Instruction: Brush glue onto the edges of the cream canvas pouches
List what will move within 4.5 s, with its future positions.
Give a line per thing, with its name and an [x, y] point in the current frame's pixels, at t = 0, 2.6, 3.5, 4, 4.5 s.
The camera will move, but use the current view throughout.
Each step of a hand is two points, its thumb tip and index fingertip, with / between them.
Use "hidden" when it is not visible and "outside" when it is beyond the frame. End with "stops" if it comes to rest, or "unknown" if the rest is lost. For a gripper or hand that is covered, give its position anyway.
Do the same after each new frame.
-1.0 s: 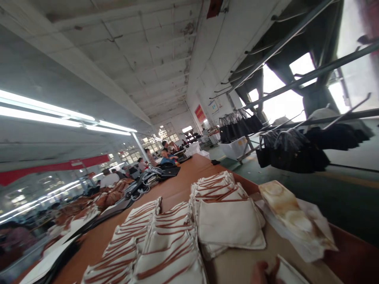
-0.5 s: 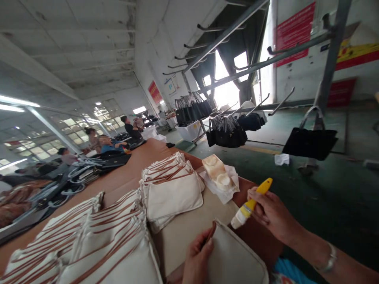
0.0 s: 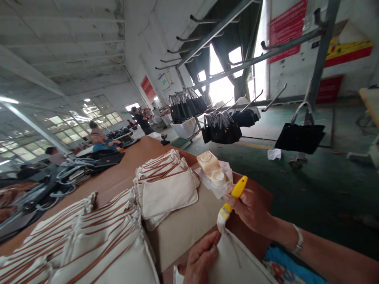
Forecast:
yellow-handled glue brush: [232, 201] [274, 189] [225, 167] [223, 170] [231, 173]
cream canvas pouch: [237, 264] [205, 247] [216, 225] [216, 220] [218, 227]
right hand: [226, 195]/[229, 201] [273, 180]/[273, 190] [221, 168]/[221, 171] [220, 172]/[219, 174] [225, 175]/[224, 178]

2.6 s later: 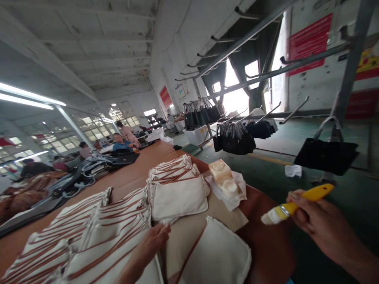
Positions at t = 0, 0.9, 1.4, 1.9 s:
yellow-handled glue brush: [294, 206] [239, 177] [236, 180] [246, 183]
cream canvas pouch: [216, 255] [227, 236] [227, 231] [231, 237]
right hand: [293, 195]/[293, 206] [235, 177]/[235, 181] [234, 181]/[232, 183] [240, 185]/[238, 187]

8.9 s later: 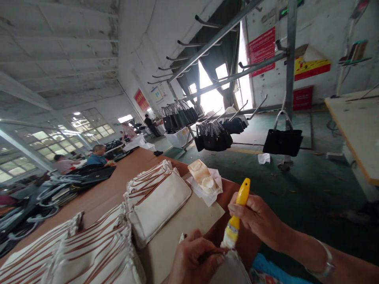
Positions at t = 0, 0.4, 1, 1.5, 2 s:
yellow-handled glue brush: [237, 213] [240, 211] [259, 183] [246, 198] [215, 200]
cream canvas pouch: [225, 270] [223, 268] [173, 240] [187, 247] [206, 254]
left hand: [223, 258]/[219, 258] [222, 245]/[219, 248] [136, 245]/[147, 233] [175, 223]/[173, 228] [197, 237]/[198, 237]
right hand: [231, 203]/[236, 214] [235, 200]/[240, 211] [259, 173]/[257, 180] [244, 192]/[242, 197] [212, 194]/[215, 201]

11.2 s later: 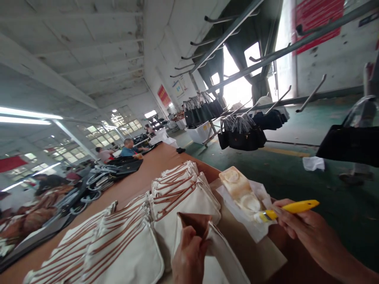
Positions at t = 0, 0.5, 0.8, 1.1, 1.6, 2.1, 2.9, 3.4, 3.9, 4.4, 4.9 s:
yellow-handled glue brush: [284, 211] [266, 192] [262, 191] [272, 216] [289, 212] [275, 233] [280, 235] [310, 206] [310, 228] [277, 239] [246, 251]
cream canvas pouch: [213, 256] [209, 243] [210, 236] [213, 238] [214, 260] outside outside hidden outside outside outside
left hand: [203, 238]/[202, 246] [221, 224]/[226, 222] [227, 225]/[231, 214] [230, 228]/[232, 218] [232, 236]/[231, 244] [241, 253]/[240, 266] [251, 283]/outside outside outside [213, 254]/[209, 257] outside
right hand: [278, 205]/[273, 206] [261, 193]/[258, 195] [256, 191]/[254, 193] [265, 213]/[259, 212] [281, 209]/[277, 212] [269, 226]/[270, 230] [271, 221]/[276, 227] [308, 194]/[322, 210] [307, 214]/[320, 231] [272, 231]/[276, 235] [241, 236]/[248, 242]

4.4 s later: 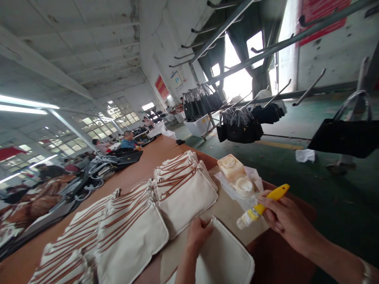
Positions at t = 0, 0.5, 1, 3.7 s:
yellow-handled glue brush: [262, 206] [237, 216] [248, 206] [318, 222]
cream canvas pouch: [220, 256] [231, 268] [243, 277] [148, 236]
left hand: [209, 227]/[206, 228] [225, 253]/[225, 251] [237, 263]/[230, 268] unknown
right hand: [259, 199]/[262, 203] [234, 205]/[240, 211] [240, 204]/[245, 208] [317, 205]/[316, 215]

